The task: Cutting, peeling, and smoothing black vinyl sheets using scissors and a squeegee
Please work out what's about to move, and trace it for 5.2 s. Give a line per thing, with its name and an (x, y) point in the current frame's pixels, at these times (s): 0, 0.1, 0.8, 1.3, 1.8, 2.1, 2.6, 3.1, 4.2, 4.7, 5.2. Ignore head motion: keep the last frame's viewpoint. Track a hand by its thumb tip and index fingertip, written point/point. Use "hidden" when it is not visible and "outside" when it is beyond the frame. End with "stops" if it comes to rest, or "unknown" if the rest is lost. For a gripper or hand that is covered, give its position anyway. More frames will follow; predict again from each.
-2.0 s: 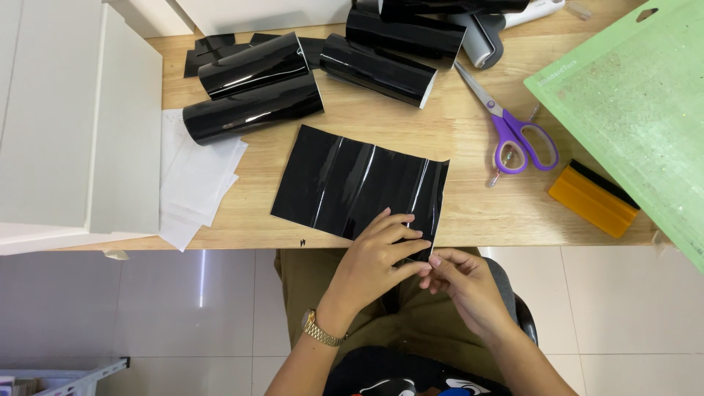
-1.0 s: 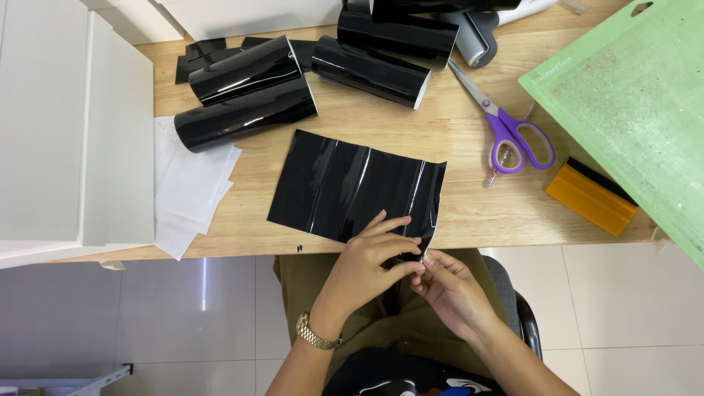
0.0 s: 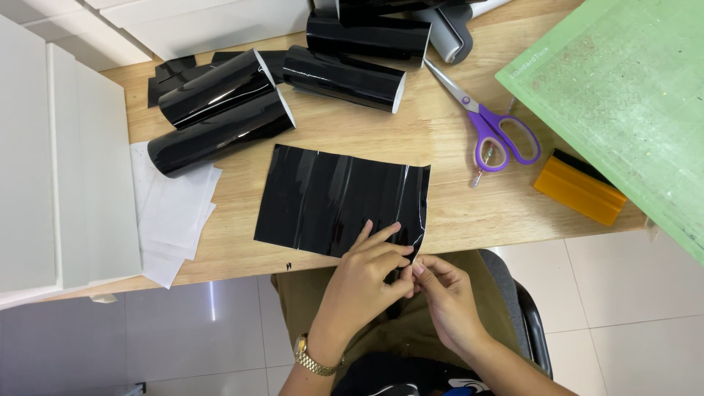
flat black vinyl sheet: (342, 205) (342, 203) (341, 204) (340, 203) (341, 203) (341, 200) (340, 209) (332, 204) (357, 193) (358, 196) (354, 210)
left hand: (412, 271)/(406, 276) (414, 273)/(410, 277) (414, 271)/(411, 273) (414, 265)/(404, 273) (405, 262)/(405, 261) (393, 253)/(390, 256) (275, 193)/(278, 185) (264, 193)/(274, 182) (322, 200)/(321, 169) (348, 201)/(330, 168) (340, 212)/(322, 174)
right hand: (414, 265)/(405, 275) (415, 265)/(405, 274) (414, 263)/(408, 275) (412, 260)/(405, 268) (411, 260)/(404, 269) (415, 261)/(412, 272) (418, 261)/(417, 274) (364, 233)/(361, 198) (408, 214)/(399, 173) (443, 206)/(431, 167) (527, 196)/(542, 156)

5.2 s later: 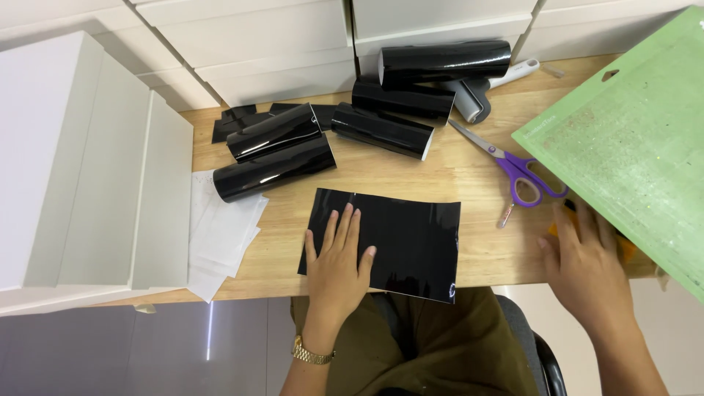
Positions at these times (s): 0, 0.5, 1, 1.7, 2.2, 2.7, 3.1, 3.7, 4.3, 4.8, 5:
flat black vinyl sheet: (383, 244) (384, 239) (408, 245) (413, 239) (406, 239) (408, 242) (395, 240) (385, 267) (401, 250) (409, 267) (393, 268)
orange squeegee: (588, 231) (572, 241) (465, 246) (460, 167) (488, 204) (431, 182) (482, 182) (505, 196) stops
left hand: (371, 246)/(356, 211) (361, 270)/(344, 234) (392, 273)/(371, 238) (393, 273)/(354, 240) (391, 272)/(352, 239) (392, 274)/(352, 239) (395, 311)/(347, 256) (374, 335)/(402, 309) (457, 350)/(456, 310) (435, 348)/(451, 344) (479, 352)/(466, 307)
right hand: (542, 241)/(554, 207) (571, 258)/(585, 219) (455, 256)/(472, 213) (447, 181)/(470, 138) (473, 216)/(500, 174) (423, 197)/(447, 160) (472, 194)/(493, 156) (493, 316)/(479, 330) (470, 305)/(465, 312) (493, 292)/(481, 282) (474, 317)/(477, 294)

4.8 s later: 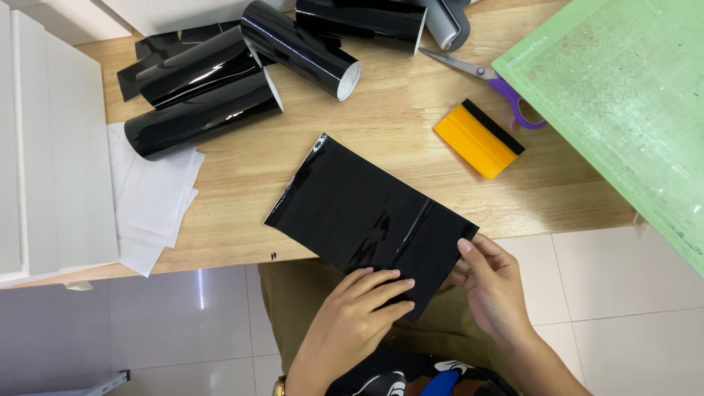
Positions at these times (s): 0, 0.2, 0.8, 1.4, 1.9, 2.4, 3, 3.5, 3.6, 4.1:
flat black vinyl sheet: (372, 222) (351, 225) (366, 216) (365, 210) (366, 207) (372, 206) stops
left hand: (397, 307)/(412, 303) (439, 313)/(428, 267) (410, 306)/(424, 288) (407, 306)/(406, 303) (406, 304)/(405, 304) (406, 307)/(404, 306) (406, 308)/(408, 304) (405, 308)/(405, 303) (405, 309)/(405, 302) (402, 292)/(400, 293)
right hand: (461, 245)/(450, 234) (440, 272)/(444, 247) (446, 291)/(434, 298) (421, 312)/(408, 305) (417, 312)/(406, 308) (416, 313)/(406, 312) (413, 311)/(403, 314) (412, 311)/(403, 317) (411, 311)/(402, 317) (411, 306)/(401, 306)

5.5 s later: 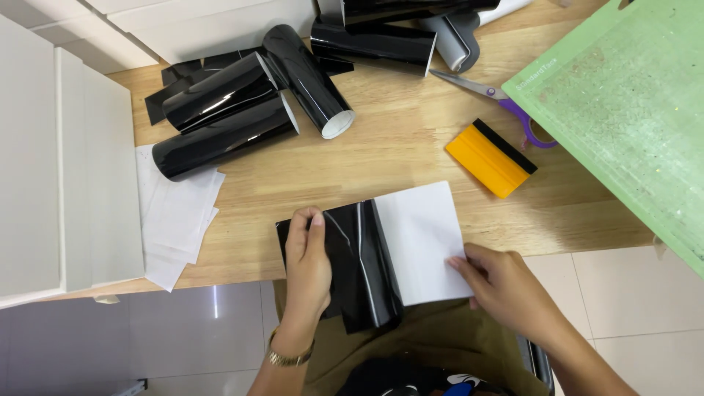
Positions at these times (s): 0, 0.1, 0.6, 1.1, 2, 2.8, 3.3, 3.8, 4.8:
flat black vinyl sheet: (374, 255) (365, 247) (342, 252) (336, 243) (334, 234) (343, 219) (363, 197) stops
orange squeegee: (491, 158) (491, 158) (475, 152) (406, 232) (377, 161) (420, 160) (431, 129) (420, 105) (470, 188)
left hand: (316, 217)/(326, 222) (314, 210)/(324, 211) (308, 206)/(348, 205) (380, 267)/(331, 220) (359, 264)/(320, 223) (407, 273)/(331, 217) (368, 268)/(313, 220) (385, 269)/(316, 235) (235, 159)/(221, 109)
right hand: (451, 260)/(468, 284) (446, 245)/(456, 251) (478, 176)/(500, 125) (397, 241)/(415, 190) (376, 177)/(387, 131) (411, 183)/(424, 130) (421, 141)/(440, 90) (408, 121)/(427, 75) (481, 189)/(485, 168)

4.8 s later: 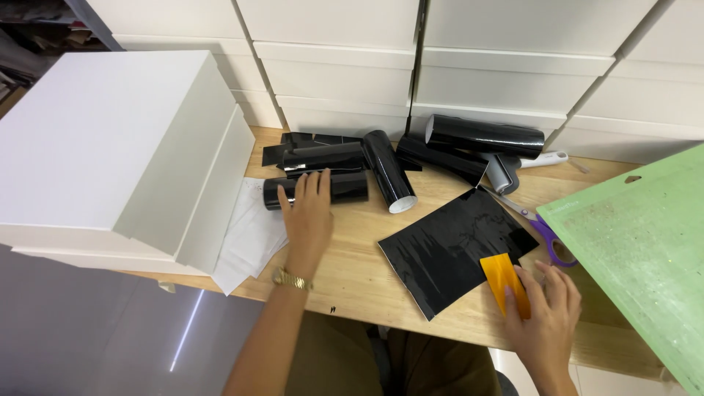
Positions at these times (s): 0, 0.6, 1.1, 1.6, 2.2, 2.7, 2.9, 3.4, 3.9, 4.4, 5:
curled black vinyl roll: (316, 190) (308, 265) (349, 319) (355, 333) (404, 306) (372, 292) (363, 282) (348, 278) (331, 387) outside outside
left hand: (321, 211)/(328, 174) (341, 269)/(312, 250) (381, 310)/(339, 265) (368, 324)/(316, 279) (321, 323)/(320, 349) (314, 284)/(320, 254) (268, 230)/(302, 231) (349, 285)/(333, 260) outside outside outside

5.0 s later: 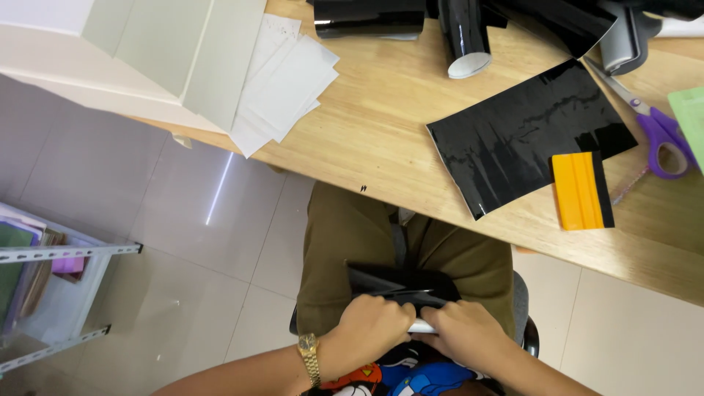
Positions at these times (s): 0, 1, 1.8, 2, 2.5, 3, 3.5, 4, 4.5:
curled black vinyl roll: (407, 301) (463, 262) (440, 250) (462, 240) (436, 260) (460, 240) (457, 210) (502, 169) (496, 159)
left hand: (403, 334)/(398, 324) (445, 241)/(441, 220) (451, 236)/(435, 210) (428, 244)/(458, 184) (437, 273)/(426, 231) (437, 244)/(445, 205) (443, 199)/(442, 197) (467, 156)/(463, 163) (467, 191)/(470, 175)
right hand: (419, 335)/(436, 323) (454, 236)/(501, 196) (449, 241)/(466, 182) (458, 229)/(477, 200) (436, 260)/(470, 227) (455, 236)/(473, 206) (460, 200)/(481, 179) (481, 170)/(496, 153) (504, 143)/(531, 150)

